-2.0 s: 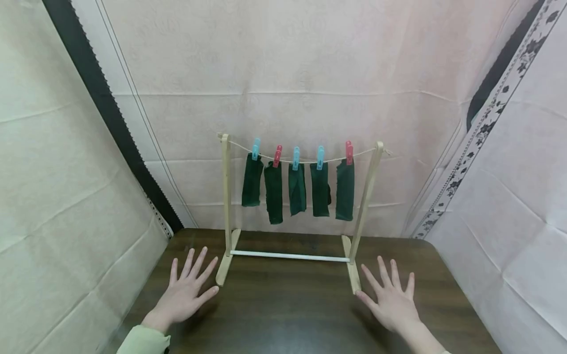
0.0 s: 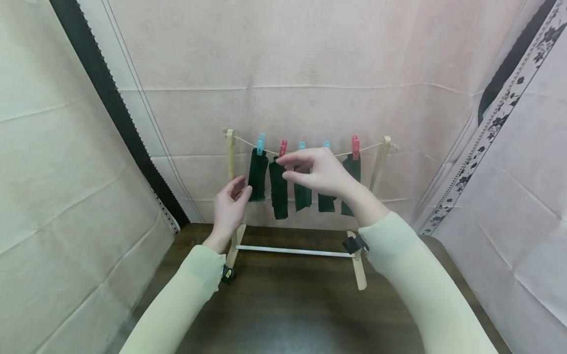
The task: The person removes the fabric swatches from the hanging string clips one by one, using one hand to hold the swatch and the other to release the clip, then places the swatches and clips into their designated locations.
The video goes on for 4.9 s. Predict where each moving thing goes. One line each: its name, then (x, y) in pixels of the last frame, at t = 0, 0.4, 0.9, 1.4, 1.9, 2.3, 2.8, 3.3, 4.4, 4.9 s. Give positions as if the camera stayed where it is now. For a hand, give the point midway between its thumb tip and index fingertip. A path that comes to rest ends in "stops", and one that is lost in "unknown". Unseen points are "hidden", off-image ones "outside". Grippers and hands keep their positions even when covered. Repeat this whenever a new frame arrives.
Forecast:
dark green fabric swatch: (258, 175) (258, 175) (258, 175) (261, 178) (262, 179) (261, 179) (259, 180) (260, 181) (260, 196) (259, 205)
left hand: (245, 181) (247, 181) (249, 185) (251, 186) (255, 186) (253, 185) (252, 185) (252, 185) (252, 189) (251, 196)
right hand: (279, 169) (264, 142) (260, 137) (255, 138) (254, 141) (256, 141) (257, 141) (258, 140) (265, 130) (275, 137)

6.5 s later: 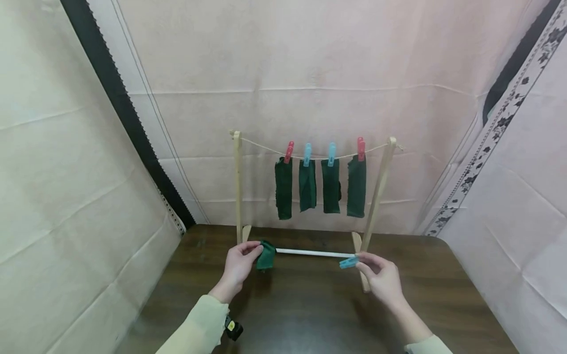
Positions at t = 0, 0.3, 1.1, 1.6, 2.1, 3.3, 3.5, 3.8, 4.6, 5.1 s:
dark green fabric swatch: (267, 255) (268, 259) (245, 286) (248, 287) (246, 287) (246, 285) (246, 283) (247, 283) (246, 284) (245, 290)
blue clothespin: (349, 263) (359, 268) (366, 273) (368, 273) (373, 274) (388, 291) stops
left hand: (260, 246) (261, 250) (237, 281) (241, 284) (238, 286) (236, 285) (235, 285) (234, 285) (233, 283) (231, 274)
right hand: (355, 260) (366, 264) (372, 270) (374, 270) (378, 270) (394, 290) (394, 291) (394, 291) (395, 290) (397, 285)

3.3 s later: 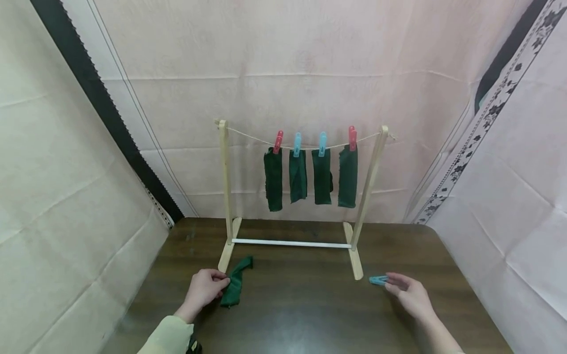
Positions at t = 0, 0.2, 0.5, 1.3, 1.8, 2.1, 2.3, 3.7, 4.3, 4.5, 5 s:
left hand: (226, 280) (225, 280) (224, 280) (223, 278) (222, 269) (222, 263) (222, 261) (254, 209) (265, 187) stops
right hand: (385, 279) (384, 281) (385, 281) (386, 280) (388, 275) (387, 270) (386, 268) (342, 217) (302, 195) (294, 178) (283, 143)

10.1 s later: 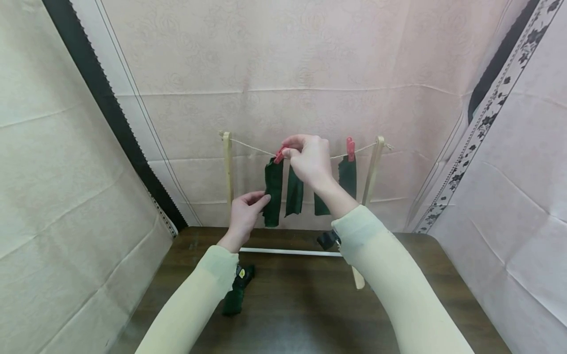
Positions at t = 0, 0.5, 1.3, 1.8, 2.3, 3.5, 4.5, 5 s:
long dark green fabric swatch: (274, 193) (273, 193) (274, 210) (274, 211) (274, 215) (266, 239) (267, 262) (267, 270)
red clothespin: (280, 154) (279, 154) (279, 150) (284, 144) (284, 150) (310, 199) (352, 250) (369, 259)
left hand: (266, 195) (266, 195) (269, 198) (269, 200) (270, 203) (262, 224) (263, 247) (264, 255)
right hand: (281, 146) (281, 146) (281, 143) (286, 137) (287, 144) (313, 195) (356, 248) (374, 257)

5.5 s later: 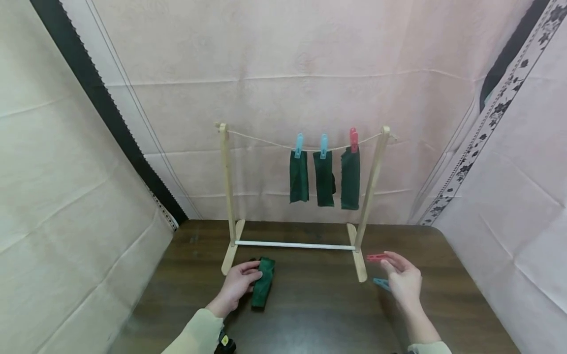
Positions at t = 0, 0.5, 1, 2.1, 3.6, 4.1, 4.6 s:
red clothespin: (377, 258) (379, 256) (381, 262) (383, 269) stops
left hand: (260, 268) (254, 280) (254, 283) (253, 279) (251, 270) (251, 262) (255, 246)
right hand: (382, 256) (384, 254) (386, 258) (388, 266) (393, 269) (394, 260) (380, 238)

